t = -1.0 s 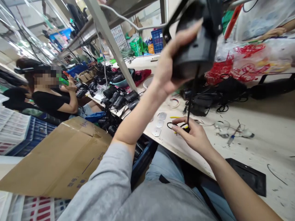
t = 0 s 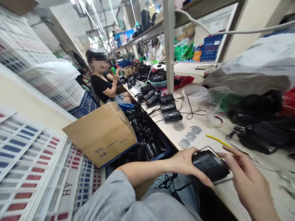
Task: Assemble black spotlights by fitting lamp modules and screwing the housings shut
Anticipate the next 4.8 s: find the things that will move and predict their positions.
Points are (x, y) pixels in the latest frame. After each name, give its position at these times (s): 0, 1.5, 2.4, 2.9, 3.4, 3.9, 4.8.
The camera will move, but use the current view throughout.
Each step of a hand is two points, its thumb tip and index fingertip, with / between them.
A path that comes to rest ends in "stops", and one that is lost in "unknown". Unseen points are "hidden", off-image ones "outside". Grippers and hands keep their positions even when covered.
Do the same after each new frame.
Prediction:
black spotlight with bracket and cord: (210, 166) (150, 89) (156, 92) (158, 94) (165, 88) stops
black spotlight body with cord: (260, 136) (260, 136) (260, 136) (260, 136) (260, 136) (260, 133) (257, 128)
left hand: (215, 189)/(203, 155) (151, 92)/(147, 88) (162, 86)/(157, 82) (165, 89)/(159, 88) (164, 82)/(161, 80) (260, 125)/(257, 120) (275, 144)/(275, 125)

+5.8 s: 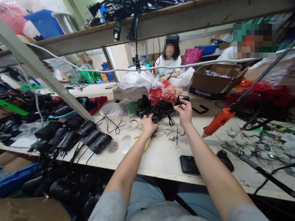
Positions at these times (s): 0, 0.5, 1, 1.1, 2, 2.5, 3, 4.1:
black spotlight body with cord: (154, 117) (151, 130) (149, 149) (149, 152) (160, 165) (162, 166) (162, 164) (165, 159)
left hand: (157, 124)/(152, 114) (153, 136)/(146, 121) unknown
right hand: (174, 107)/(179, 100) (193, 125)/(179, 131) (197, 209)/(179, 187) (199, 207)/(182, 199) (164, 156)/(163, 149) (164, 148)/(158, 148) (160, 154)/(158, 145) (161, 148)/(162, 146)

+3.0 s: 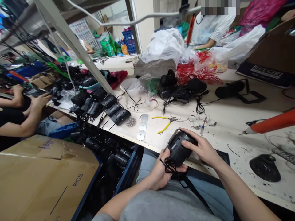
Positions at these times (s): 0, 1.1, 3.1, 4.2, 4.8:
black spotlight body with cord: (180, 148) (182, 144) (181, 142) (185, 143) (185, 145)
orange electric screwdriver: (274, 123) (274, 123) (267, 121) (262, 149) (238, 158)
left hand: (169, 148)/(176, 150) (137, 133)/(138, 133) (147, 133)/(144, 130) (191, 152)/(184, 136) (188, 149)/(184, 139)
right hand: (181, 139)/(178, 129) (182, 133)/(181, 130) (236, 120)/(286, 106) (290, 171)/(222, 127) (210, 147)/(198, 140)

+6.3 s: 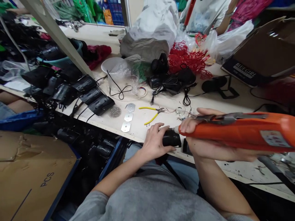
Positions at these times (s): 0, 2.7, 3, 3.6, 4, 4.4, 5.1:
black spotlight body with cord: (171, 138) (165, 133) (164, 133) stops
black curved housing cover: hidden hidden (164, 131) (164, 131) (165, 131) (165, 131) (188, 110)
orange electric screwdriver: (240, 131) (257, 121) stops
left hand: (173, 147)/(169, 127) (163, 146)/(156, 132) (162, 146)/(158, 130) (162, 145)/(156, 128) (164, 144)/(156, 128) (163, 144)/(155, 127) (167, 144)/(154, 126)
right hand: (273, 160)/(200, 110) (243, 120)/(246, 108) (156, 143)/(165, 122) (160, 142)/(166, 121) (161, 142)/(168, 118) (161, 142)/(167, 120) (178, 120)/(193, 100)

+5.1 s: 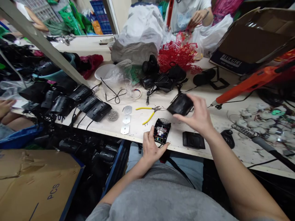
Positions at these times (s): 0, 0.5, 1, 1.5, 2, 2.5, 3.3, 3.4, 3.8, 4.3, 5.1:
black curved housing cover: (181, 105) (185, 101) (189, 102) stops
left hand: (167, 141)/(152, 125) (125, 144)/(123, 144) (133, 145)/(134, 140) (130, 148)/(134, 148) (115, 131)/(123, 127) (136, 115)/(142, 112) (164, 140)/(156, 125) (162, 140)/(155, 126) (168, 143)/(155, 123) (170, 140)/(153, 122) (168, 141)/(152, 121)
right hand: (173, 116)/(184, 95) (179, 105)/(190, 92) (160, 148)/(171, 122) (159, 144)/(167, 122) (160, 144)/(170, 122) (162, 144)/(168, 121) (169, 142)/(166, 123) (169, 141)/(166, 122) (170, 137)/(166, 121) (170, 135)/(165, 121) (167, 129)/(166, 129)

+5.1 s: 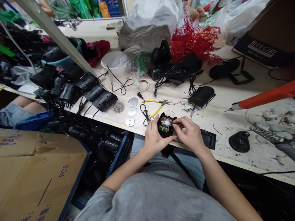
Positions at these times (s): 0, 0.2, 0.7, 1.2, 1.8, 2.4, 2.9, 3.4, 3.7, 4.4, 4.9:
left hand: (174, 136)/(158, 115) (173, 137)/(161, 116) (170, 136)/(159, 117) (168, 137)/(162, 119) (170, 135)/(162, 116) (173, 134)/(163, 116) (172, 134)/(164, 116) (172, 133)/(164, 116) (172, 134)/(163, 116) (173, 131)/(165, 109) (171, 136)/(166, 119)
right hand: (174, 124)/(173, 124) (173, 124)/(173, 124) (172, 124)/(172, 125) (173, 125)/(173, 127) (173, 122)/(171, 123) (172, 119)/(172, 119) (172, 119)/(173, 119) (173, 119)/(173, 120) (173, 121)/(174, 123) (179, 116)/(175, 113) (172, 124)/(172, 124)

